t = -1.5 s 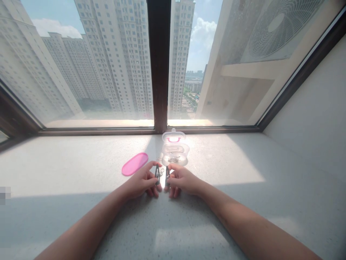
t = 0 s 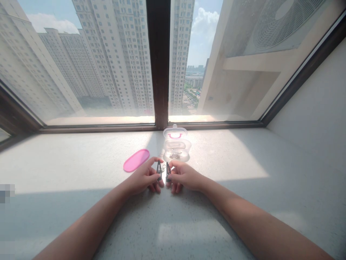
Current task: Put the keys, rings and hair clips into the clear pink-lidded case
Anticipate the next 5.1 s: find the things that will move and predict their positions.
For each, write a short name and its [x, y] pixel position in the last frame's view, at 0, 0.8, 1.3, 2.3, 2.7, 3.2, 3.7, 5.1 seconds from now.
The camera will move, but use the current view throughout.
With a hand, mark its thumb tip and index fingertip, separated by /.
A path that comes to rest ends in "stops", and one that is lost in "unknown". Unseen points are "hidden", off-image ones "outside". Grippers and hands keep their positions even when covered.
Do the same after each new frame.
right hand: [166, 177]/[168, 174] [166, 178]/[169, 173] [166, 177]/[168, 171] [168, 177]/[165, 167] stops

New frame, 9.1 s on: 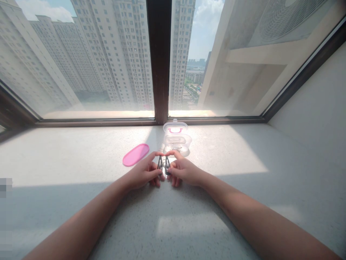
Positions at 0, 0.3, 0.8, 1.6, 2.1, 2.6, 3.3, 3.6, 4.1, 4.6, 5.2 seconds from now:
black snap hair clip: [160, 164] [160, 164] [161, 164] [164, 165] [164, 164] [165, 165] [167, 162] [188, 136] [178, 141] hidden hidden
black snap hair clip: [168, 165] [168, 165] [167, 165] [165, 165] [165, 164] [166, 165] [168, 161] [188, 136] [178, 141] hidden hidden
pink oval tray: [136, 155] [136, 155] [136, 155] [136, 155] [136, 155] [136, 155] [136, 155] [136, 155] [141, 152] [142, 149] [166, 158]
left hand: [165, 170]/[164, 157] [165, 170]/[164, 157] [166, 171]/[167, 157] [167, 172]/[168, 176] [166, 172]/[166, 178] [166, 174]/[168, 179] [161, 167]/[161, 171] [148, 153]/[142, 143] [144, 154]/[137, 144] [144, 151]/[139, 143] [162, 163]/[161, 147]
right hand: [167, 171]/[166, 159] [167, 171]/[166, 159] [167, 170]/[164, 159] [166, 170]/[163, 159] [166, 171]/[164, 164] [166, 167]/[165, 161] [173, 156]/[172, 157] [195, 134]/[193, 134] [184, 140]/[184, 141] [181, 149]/[186, 132] [168, 165]/[162, 167]

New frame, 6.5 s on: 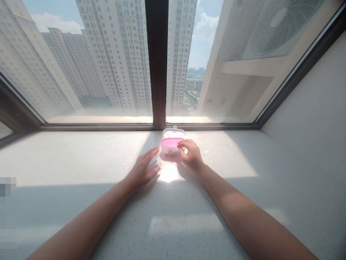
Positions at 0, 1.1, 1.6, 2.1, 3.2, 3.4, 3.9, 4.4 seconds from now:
pink oval tray: [172, 143] [172, 146] [171, 148] [172, 151] stops
right hand: [182, 149]/[177, 149] [178, 153]/[175, 151] [178, 154]/[175, 152] [177, 157]/[175, 158] [177, 157]/[175, 148] [168, 172]/[162, 168] [164, 178]/[157, 173] [164, 177]/[163, 179]

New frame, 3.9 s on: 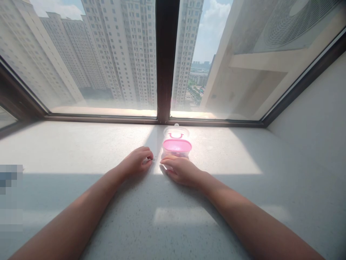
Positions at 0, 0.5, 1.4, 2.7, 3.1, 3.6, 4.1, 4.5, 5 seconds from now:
small dark ring: [161, 162] [163, 164] [165, 163] [164, 173] [163, 175] [165, 168] stops
small dark ring: [153, 160] [153, 159] [163, 163] hidden [162, 167] [162, 167] [162, 167] [162, 167] hidden
small thin ring: hidden [151, 148] [151, 148] hidden hidden [148, 149] [149, 149] [150, 148] [160, 165]
left hand: [149, 161]/[151, 162] [150, 160]/[151, 162] [161, 165]/[163, 164] [151, 153]/[154, 152] [147, 151]/[151, 147] [146, 149]/[149, 150] [147, 150]/[149, 151] [149, 150]/[150, 147] [162, 167]/[159, 167]
right hand: [168, 171]/[161, 166] [168, 170]/[167, 172] [169, 165]/[165, 166] [169, 166]/[164, 163] [169, 176]/[166, 179] [167, 170]/[168, 170] [167, 171]/[168, 170] [167, 168]/[168, 167] [166, 166]/[164, 168]

